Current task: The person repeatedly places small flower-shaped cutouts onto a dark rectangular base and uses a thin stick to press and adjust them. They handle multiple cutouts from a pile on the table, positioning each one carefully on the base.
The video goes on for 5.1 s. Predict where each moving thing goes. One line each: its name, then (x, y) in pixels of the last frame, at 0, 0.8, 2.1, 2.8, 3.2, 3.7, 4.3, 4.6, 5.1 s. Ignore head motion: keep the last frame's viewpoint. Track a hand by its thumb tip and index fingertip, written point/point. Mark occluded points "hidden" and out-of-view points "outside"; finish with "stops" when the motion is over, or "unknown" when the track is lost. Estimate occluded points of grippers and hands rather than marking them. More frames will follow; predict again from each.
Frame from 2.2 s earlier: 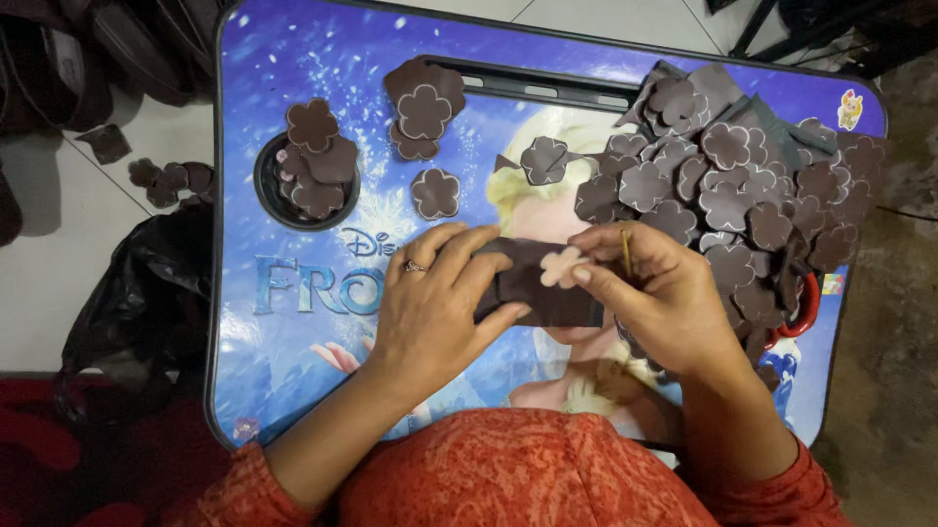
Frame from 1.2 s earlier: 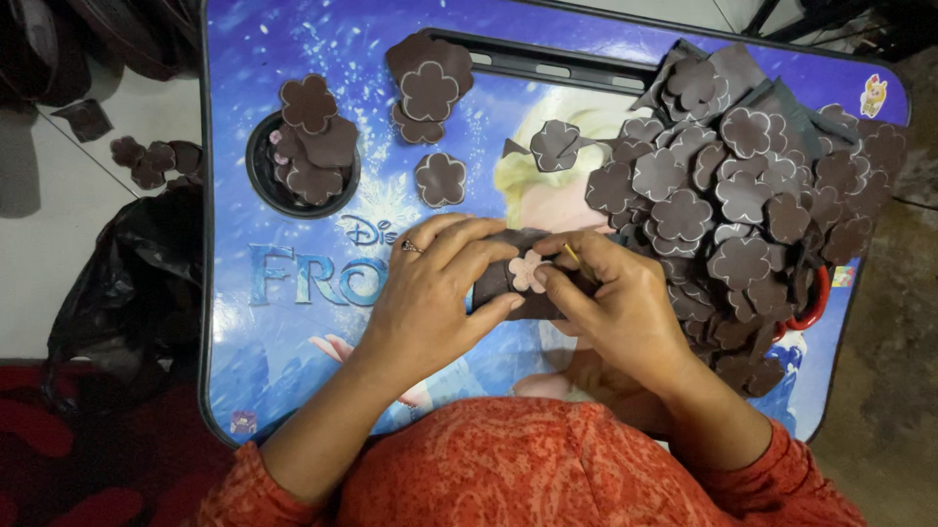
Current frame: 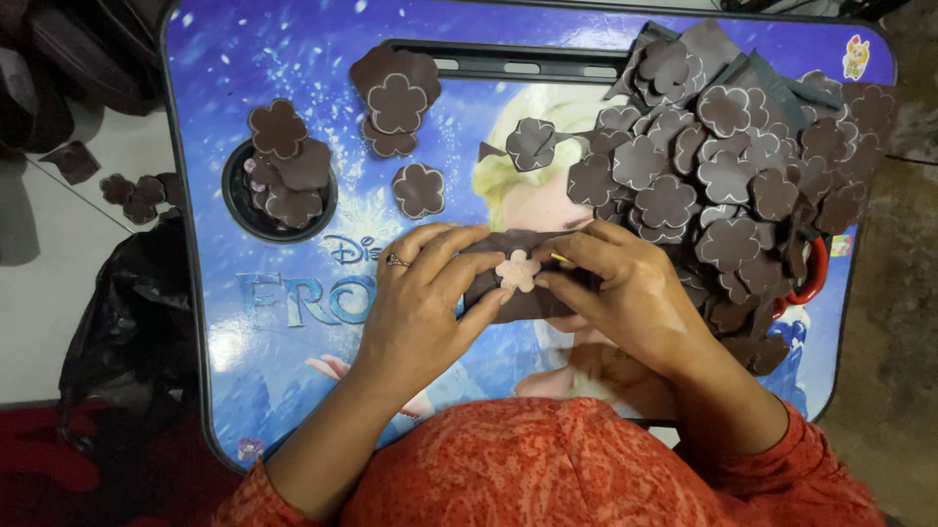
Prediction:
pale pink flower template: (516, 271) (515, 271) (517, 273) (524, 267) (528, 261) (540, 260) stops
thin yellow stick: (560, 258) (558, 259) (562, 258) (594, 286) (578, 290) (578, 297) stops
left hand: (500, 296)/(494, 261) (501, 295)/(490, 261) (504, 300)/(498, 264) (503, 317)/(517, 265) (510, 319)/(519, 271) (528, 332)/(525, 299) (530, 332)/(530, 286) (529, 334)/(521, 309) (527, 326)/(529, 282)
right hand: (543, 280)/(543, 254) (541, 278)/(540, 252) (545, 275)/(544, 252) (644, 259)/(596, 256) (563, 280)/(550, 272) (553, 286)/(545, 274) (557, 288)/(552, 280) (557, 292)/(549, 286) (556, 283)/(548, 274)

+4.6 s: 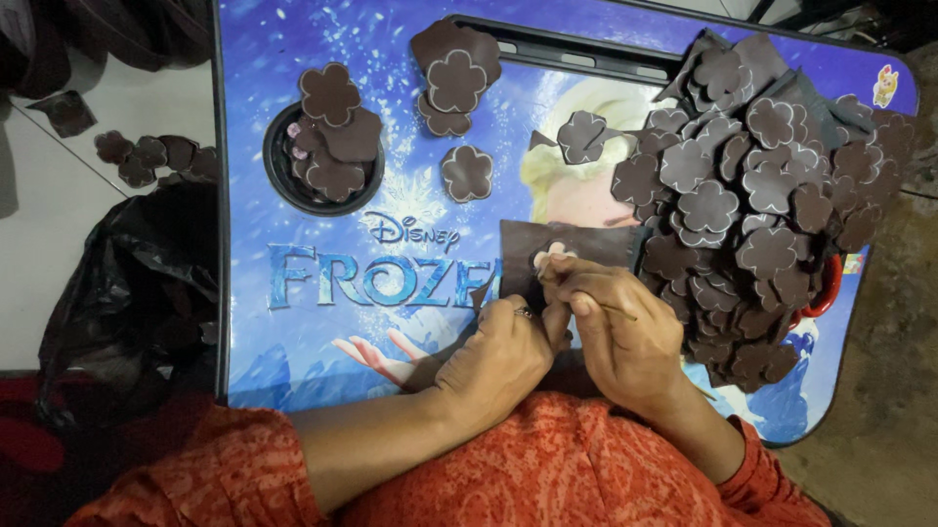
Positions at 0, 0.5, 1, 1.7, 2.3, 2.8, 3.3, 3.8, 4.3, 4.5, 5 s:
thin yellow stick: (601, 302) (601, 296) (607, 285) (612, 284) (618, 279) (622, 286) (627, 286) (623, 298) (627, 291) stops
left hand: (535, 331)/(529, 306) (535, 322)/(541, 279) (534, 321)/(544, 266) (532, 330)/(527, 288) (535, 321)/(545, 261) (537, 313)/(552, 253) (532, 314)/(550, 254) (535, 296)/(554, 253) (530, 294)/(552, 254) stops
right hand: (577, 290)/(569, 283) (577, 281)/(570, 271) (585, 268)/(580, 260) (593, 269)/(582, 259) (599, 260)/(591, 254) (603, 269)/(597, 264) (610, 266)/(600, 260) (601, 280)/(597, 275) (606, 273)/(598, 273) (612, 269)/(605, 269) (613, 271)/(607, 269)

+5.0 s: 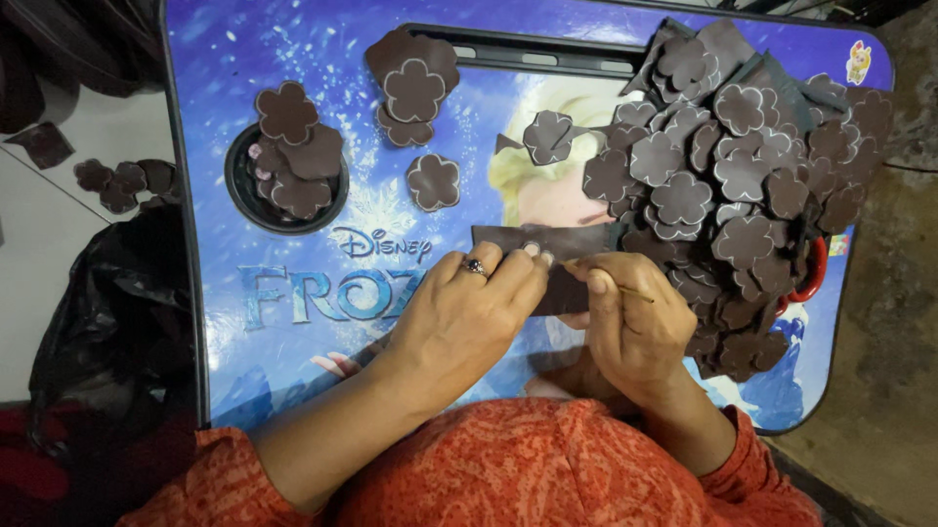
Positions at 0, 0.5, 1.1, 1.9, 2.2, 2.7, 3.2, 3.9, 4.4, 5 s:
pale pink flower template: (533, 258) (535, 261) (535, 263) (536, 263) (537, 264) (537, 265) (537, 265) (536, 265) (536, 267) (517, 247)
thin yellow stick: (616, 285) (606, 295) (596, 306) (585, 319) (586, 321) (594, 314) (598, 311) (597, 306) (645, 293) (602, 288)
left hand: (519, 296)/(534, 259) (525, 290)/(539, 257) (515, 287)/(538, 255) (511, 280)/(537, 260) (512, 279)/(538, 259) (511, 280)/(537, 260) (511, 279)/(537, 259) (512, 274)/(536, 260) (515, 277)/(535, 266) (516, 254)/(512, 237)
right hand: (596, 267)/(592, 266) (586, 279)/(580, 279) (570, 290)/(565, 290) (551, 299)/(553, 295) (550, 300)/(554, 296) (562, 295)/(564, 293) (566, 295)/(570, 293) (570, 287)/(565, 282) (640, 277)/(609, 283) (627, 262)/(606, 254)

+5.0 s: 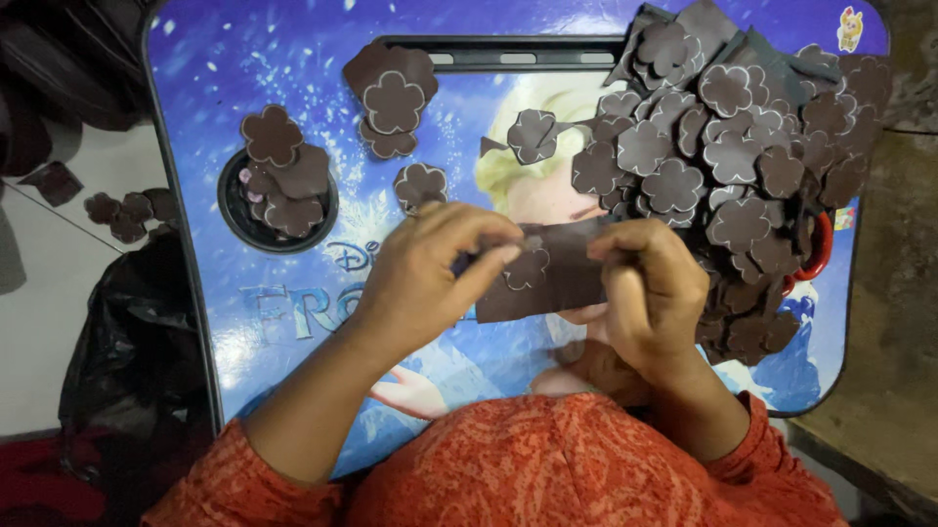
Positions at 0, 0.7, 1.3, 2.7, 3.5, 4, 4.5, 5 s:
pale pink flower template: (514, 247) (487, 224) (504, 249) (506, 270) stops
thin yellow stick: (602, 281) (555, 278) (669, 243) (571, 265) (588, 295) (576, 272) stops
brown flower cutout: (525, 263) (515, 269) (582, 226) (540, 251) (551, 253) (540, 268) stops
left hand: (513, 253)/(507, 237) (474, 225)/(473, 205) (489, 243)/(495, 226) (504, 263)/(497, 258) (508, 261)/(510, 245) (510, 260)/(511, 247) (513, 270)/(516, 254) (420, 205)/(395, 157)
right hand: (626, 252)/(605, 246) (526, 271)/(538, 253) (617, 222)/(624, 207) (535, 291)/(560, 236) (567, 292)/(587, 276) (550, 281)/(565, 236) (546, 285)/(561, 258) (549, 284)/(557, 255)

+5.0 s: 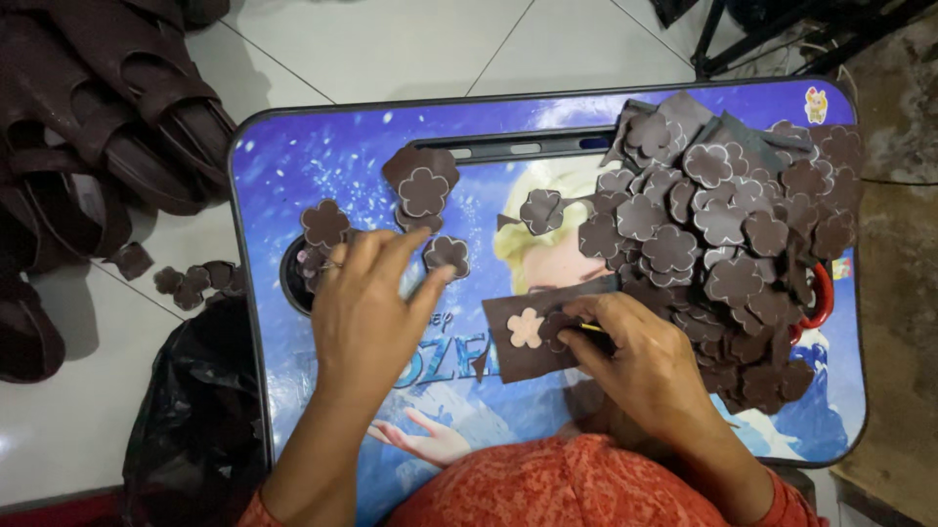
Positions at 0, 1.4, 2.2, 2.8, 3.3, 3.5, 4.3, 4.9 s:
pale pink flower template: (525, 328) (522, 334) (565, 345) stops
thin yellow stick: (592, 328) (600, 346) (628, 339) (609, 341) (609, 347) (607, 353) (615, 364) (616, 363)
left hand: (447, 271)/(423, 231) (520, 342)/(520, 316) (537, 358)/(534, 327) (529, 349)/(535, 329) (530, 349)/(533, 331) (535, 350)/(535, 331) (543, 344)/(545, 322) (545, 347)/(546, 323)
right hand: (568, 338)/(574, 311) (571, 334)/(588, 319) (586, 347)/(586, 326) (577, 336)/(580, 318) (577, 338)/(581, 320) (576, 339)/(580, 321) (581, 362)/(584, 325) (584, 360)/(584, 324)

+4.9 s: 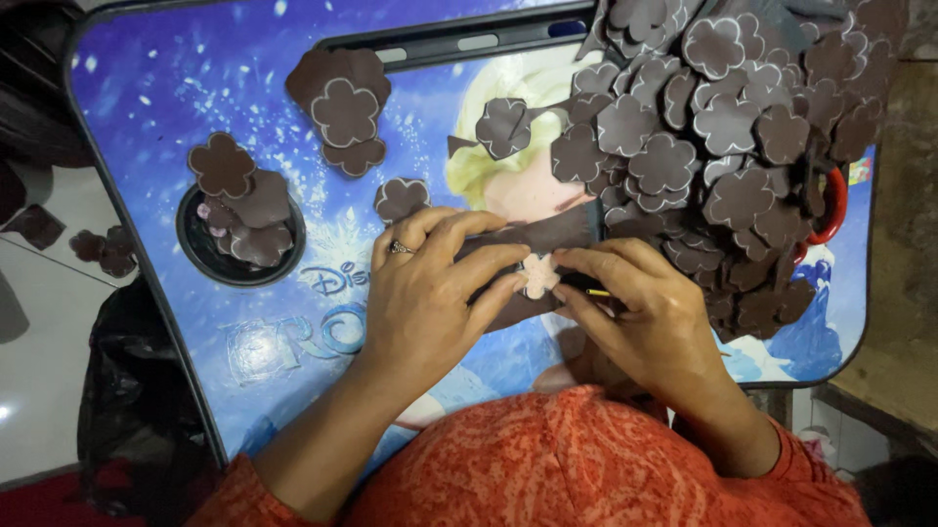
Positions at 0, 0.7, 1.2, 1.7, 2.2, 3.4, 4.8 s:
pale pink flower template: (538, 275) (539, 275) (541, 272) (544, 268) (545, 270) (547, 269) (431, 201)
thin yellow stick: (598, 293) (597, 300) (761, 304) (676, 288) (607, 275) (618, 272) (540, 234)
brown flower cutout: (535, 277) (535, 276) (535, 273) (538, 271) (541, 271) (543, 271) (523, 247)
left hand: (520, 283)/(520, 256) (521, 282)/(520, 257) (509, 313)/(536, 261) (519, 319)/(528, 273) (526, 326)/(531, 277) (525, 322)/(537, 273) (427, 205)/(421, 188)
right hand: (564, 292)/(562, 254) (562, 298)/(562, 255) (694, 284)/(645, 263) (563, 275)/(565, 257) (558, 275)/(557, 262) (571, 262)/(573, 245) (529, 267)/(546, 227)

